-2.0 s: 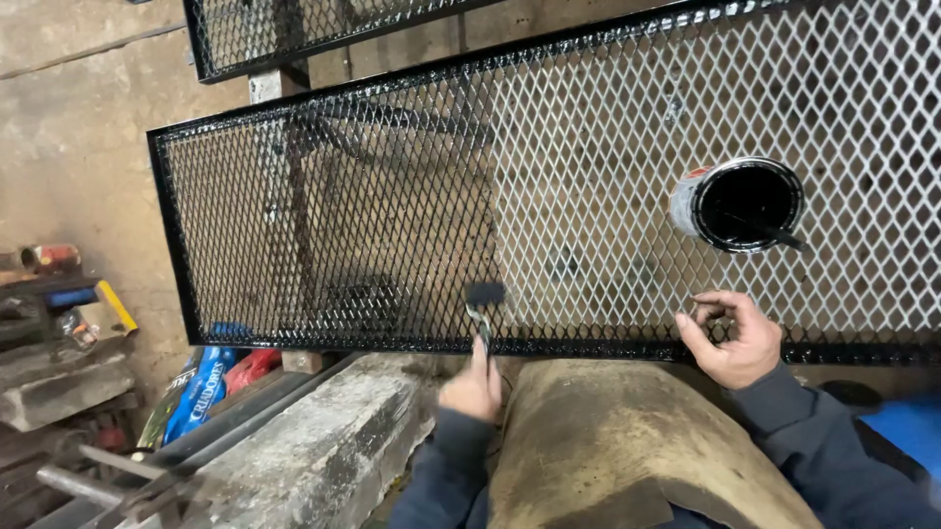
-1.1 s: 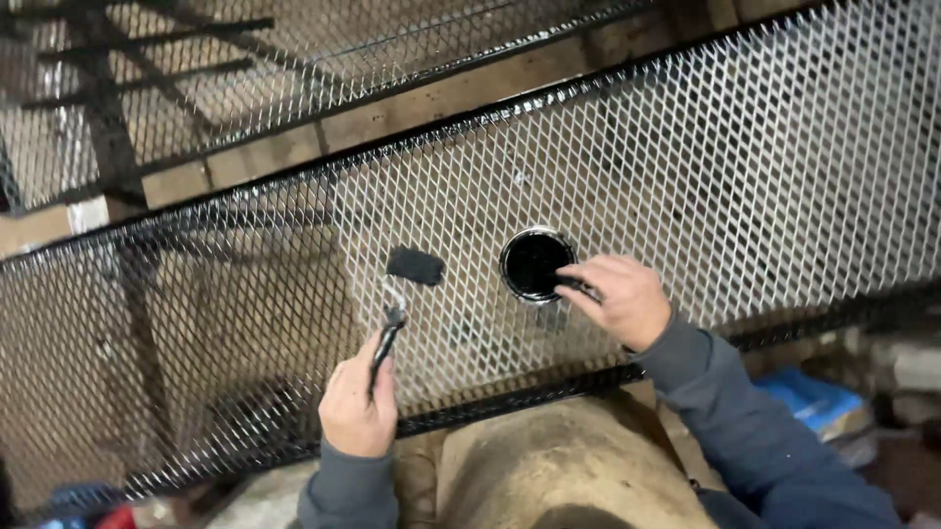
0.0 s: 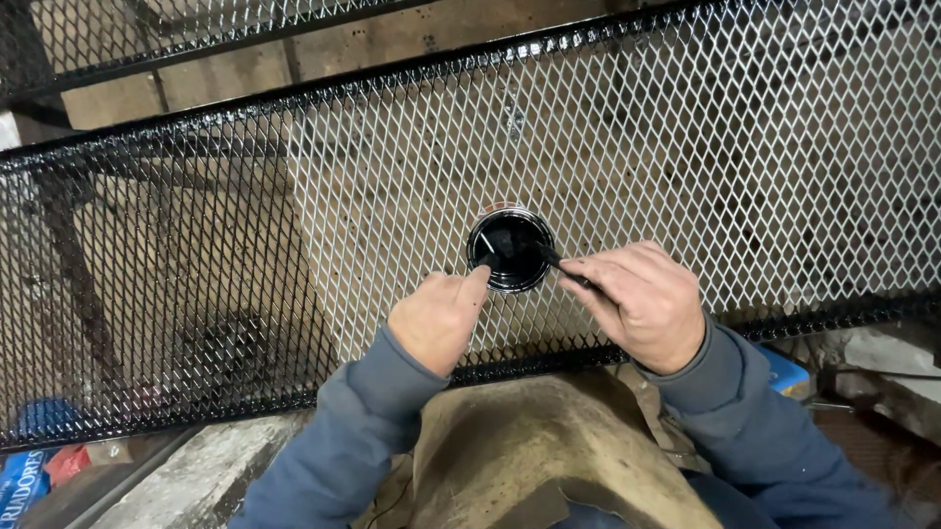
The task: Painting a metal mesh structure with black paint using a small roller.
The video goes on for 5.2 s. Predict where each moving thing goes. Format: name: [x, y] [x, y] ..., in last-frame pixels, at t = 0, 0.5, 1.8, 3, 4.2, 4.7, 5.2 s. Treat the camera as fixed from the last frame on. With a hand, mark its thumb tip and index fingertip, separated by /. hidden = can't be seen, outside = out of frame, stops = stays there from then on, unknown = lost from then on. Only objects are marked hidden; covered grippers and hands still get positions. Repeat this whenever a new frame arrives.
black-handled paintbrush: [560, 264] [560, 267] [554, 282] [567, 262] [560, 273] [567, 268] [560, 285]
left hand: [464, 309]/[482, 266] [466, 300]/[483, 262] [478, 297]/[485, 262] [474, 296]/[493, 257] [480, 288]/[496, 254] [477, 300]/[496, 261] [480, 297]/[497, 259]
right hand: [561, 285]/[569, 266] [560, 286]/[566, 267] [555, 302]/[561, 284] [573, 287]/[583, 271] [565, 297]/[573, 281] [564, 287]/[572, 271] [563, 305]/[570, 291]

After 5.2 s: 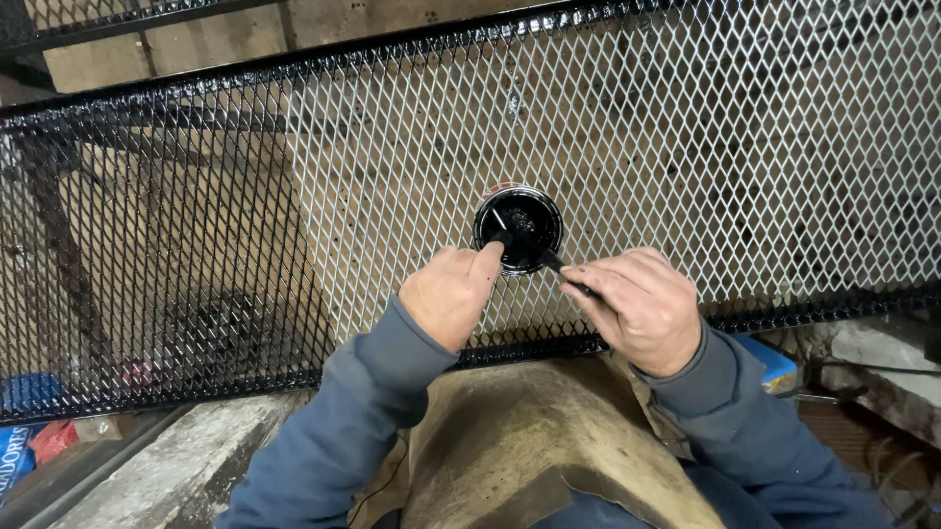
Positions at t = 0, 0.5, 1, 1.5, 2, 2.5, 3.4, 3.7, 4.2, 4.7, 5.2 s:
small black paint roller: [503, 232] [503, 230] [503, 230] [497, 227] [480, 238] [347, 296] [328, 321] [293, 197] [310, 237] [274, 168] [226, 115]
black-handled paintbrush: [559, 267] [560, 266] [572, 255] [559, 258] [549, 267] [446, 254] [377, 252] stops
left hand: [478, 280]/[495, 241] [476, 273]/[494, 236] [473, 278]/[495, 238] [471, 271]/[489, 235] [462, 285]/[468, 256] [345, 350]/[325, 330] [338, 362]/[322, 342] [309, 234]/[290, 216] [329, 277]/[306, 255] [288, 215]/[270, 191] [248, 159]/[227, 140]
right hand: [561, 288]/[569, 274] [557, 282]/[565, 266] [569, 281]/[581, 266] [561, 282]/[572, 267] [561, 283]/[572, 268] [519, 234]/[521, 213] [543, 292]/[563, 262] [549, 304]/[564, 279] [556, 309]/[563, 289] [555, 305]/[562, 285] [547, 301]/[555, 279]

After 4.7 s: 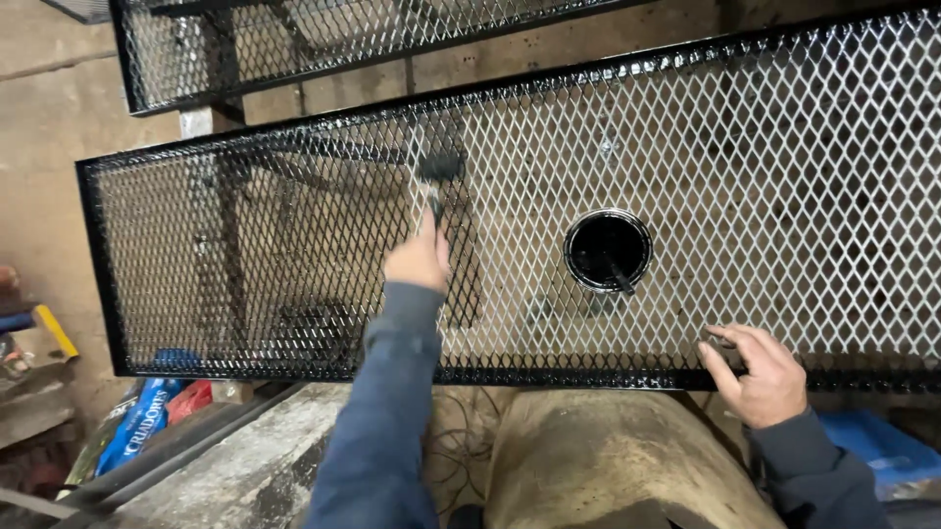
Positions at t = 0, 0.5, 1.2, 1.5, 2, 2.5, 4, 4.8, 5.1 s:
small black paint roller: [435, 191] [401, 145] [413, 160] [437, 297] [433, 258] [435, 280] [443, 351] [510, 341] [492, 344]
open can of black paint: [607, 250] [607, 250] [607, 250] [607, 250] [607, 250] [591, 273] [883, 429] [872, 434] [860, 440]
black-handled paintbrush: [619, 276] [619, 276] [619, 276] [619, 276] [619, 276] [603, 300] [906, 464] [896, 469] [888, 477]
left hand: [441, 234]/[427, 211] [414, 183]/[397, 165] [421, 198]/[404, 179] [444, 336]/[429, 312] [444, 300]/[425, 273] [450, 326]/[433, 305] [384, 374]/[421, 350] [453, 363]/[485, 340] [436, 378]/[464, 349]
right hand: [704, 348]/[714, 328] [696, 342]/[708, 321] [694, 342]/[702, 321] [680, 340]/[688, 321] [680, 337]/[693, 311] [597, 286]/[665, 214] [725, 396]/[822, 356] [722, 402]/[820, 358] [718, 409]/[814, 359]

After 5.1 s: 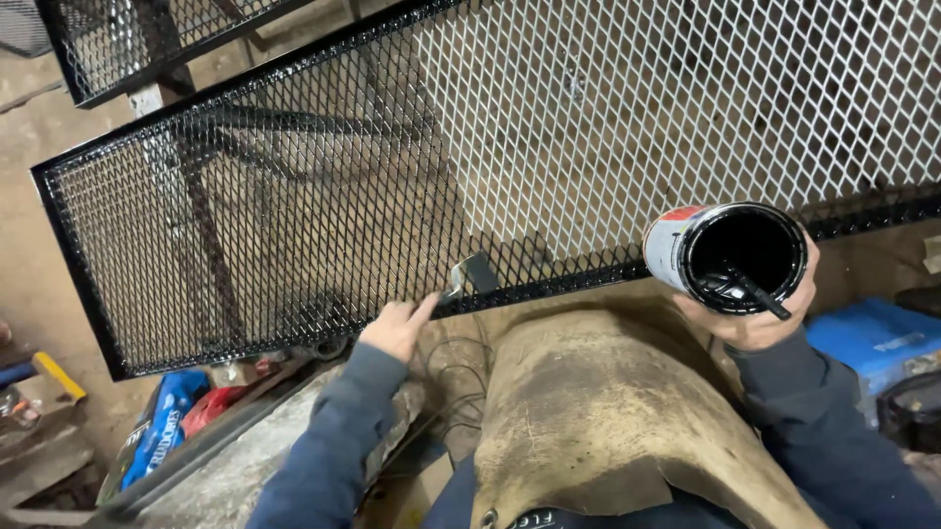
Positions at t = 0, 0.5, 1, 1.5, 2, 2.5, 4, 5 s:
small black paint roller: [460, 284] [454, 270] [424, 188] [457, 242] [388, 90] [429, 153] [401, 163] [391, 145]
open can of black paint: [728, 257] [710, 244] [709, 230] [707, 225] [714, 226] [715, 213] [698, 214] [698, 224]
black-handled paintbrush: [756, 291] [745, 273] [747, 256] [743, 252] [751, 255] [751, 243] [735, 246] [735, 257]
left hand: [409, 326]/[432, 293] [462, 319]/[445, 291] [445, 232]/[424, 209] [479, 289]/[456, 264] [405, 133]/[386, 114] [456, 190]/[428, 168] [426, 200]/[400, 178] [411, 186]/[390, 167]
right hand: [679, 300]/[772, 225] [674, 280]/[727, 203] [680, 264]/[697, 214] [678, 277]/[718, 196] [685, 289]/[741, 202] [681, 281]/[720, 197] [678, 288]/[745, 194] [676, 281]/[735, 197]

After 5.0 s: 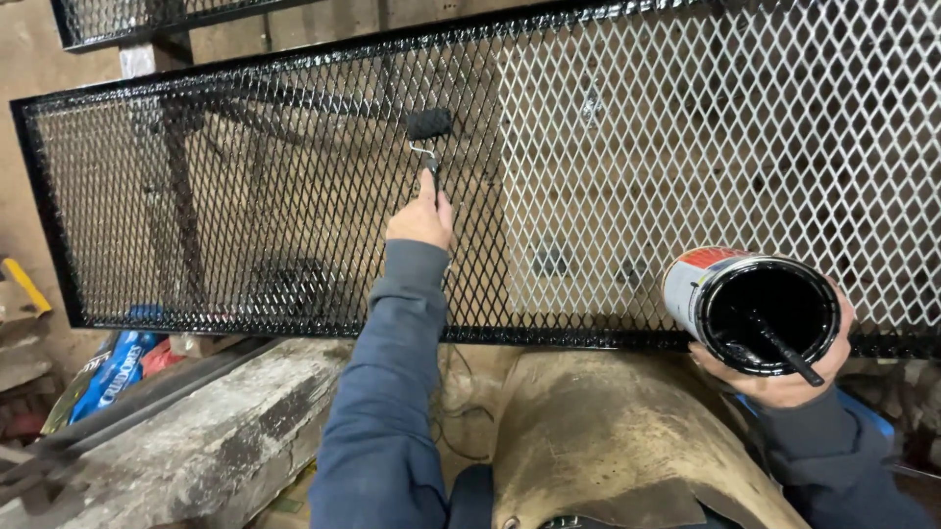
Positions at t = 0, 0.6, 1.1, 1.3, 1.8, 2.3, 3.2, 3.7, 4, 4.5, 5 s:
small black paint roller: [429, 150] [457, 245] [449, 319] [470, 240] [458, 327] [489, 278] [503, 282] [533, 320] [533, 253] [510, 248] [506, 288]
open can of black paint: [754, 312] [753, 304] [752, 306] [753, 304] [751, 307] [766, 318] [790, 332] [811, 336] [803, 331] [820, 322] [805, 305]
black-handled paintbrush: [787, 353] [786, 345] [786, 344] [788, 345] [784, 345] [798, 358] [823, 371] [846, 377] [842, 370] [863, 357] [843, 343]
left hand: [441, 195]/[423, 171] [456, 295]/[445, 262] [436, 368]/[434, 338] [464, 292]/[456, 259] [438, 374]/[438, 342] [491, 333]/[480, 298] [480, 331]/[487, 295] [528, 375]/[522, 341] [547, 305]/[528, 275] [521, 292]/[505, 264] [518, 337]/[502, 308]
right hand: [697, 350]/[778, 283] [697, 354]/[769, 275] [698, 348]/[770, 274] [699, 350]/[786, 274] [695, 343]/[774, 278] [707, 361]/[798, 286] [728, 367]/[821, 303] [743, 370]/[844, 302] [743, 373]/[805, 293] [767, 373]/[807, 280] [757, 358]/[802, 264]

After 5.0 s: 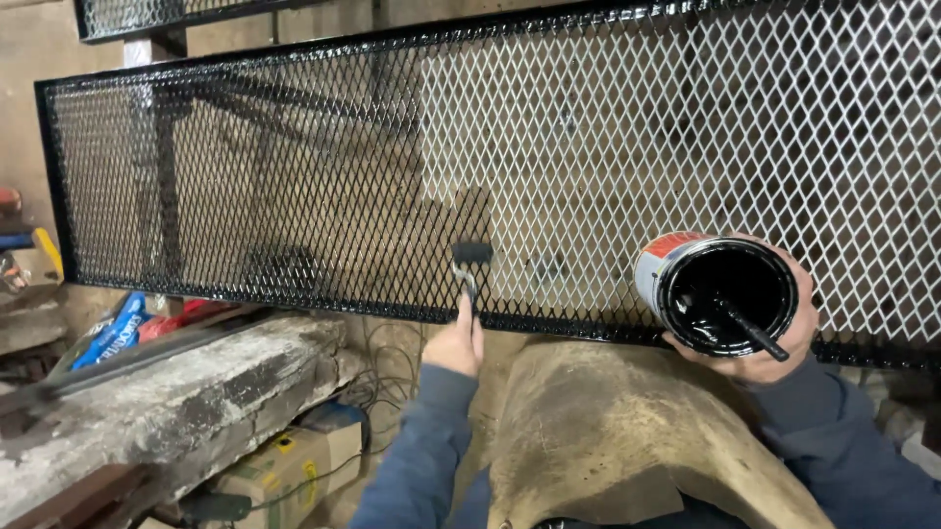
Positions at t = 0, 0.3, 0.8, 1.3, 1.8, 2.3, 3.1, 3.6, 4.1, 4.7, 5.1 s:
small black paint roller: [468, 276] [453, 139] [475, 234] [438, 74] [446, 93] [452, 146] [411, 67] [409, 115] [430, 222] [434, 265] [470, 181]
open can of black paint: [719, 292] [718, 295] [711, 295] [726, 296] [734, 306] [732, 304] [726, 300] [723, 301] [725, 303] [719, 295] [731, 296]
black-handled paintbrush: [751, 329] [750, 332] [742, 333] [754, 337] [765, 348] [764, 346] [757, 343] [753, 342] [755, 344] [748, 335] [761, 338]
left hand: [476, 325]/[463, 296] [464, 185]/[448, 158] [483, 284]/[468, 254] [445, 126]/[431, 95] [461, 136]/[443, 109] [474, 187]/[450, 162] [432, 112]/[414, 106] [427, 151]/[406, 128] [428, 272]/[418, 241] [423, 309]/[421, 275] [472, 234]/[460, 202]
right hand: [676, 343]/[717, 252] [668, 339]/[733, 255] [662, 333]/[717, 257] [670, 335]/[771, 261] [678, 347]/[776, 264] [678, 346]/[777, 261] [671, 349]/[774, 265] [667, 345]/[771, 262] [670, 343]/[771, 263] [666, 334]/[757, 254] [673, 337]/[756, 253]

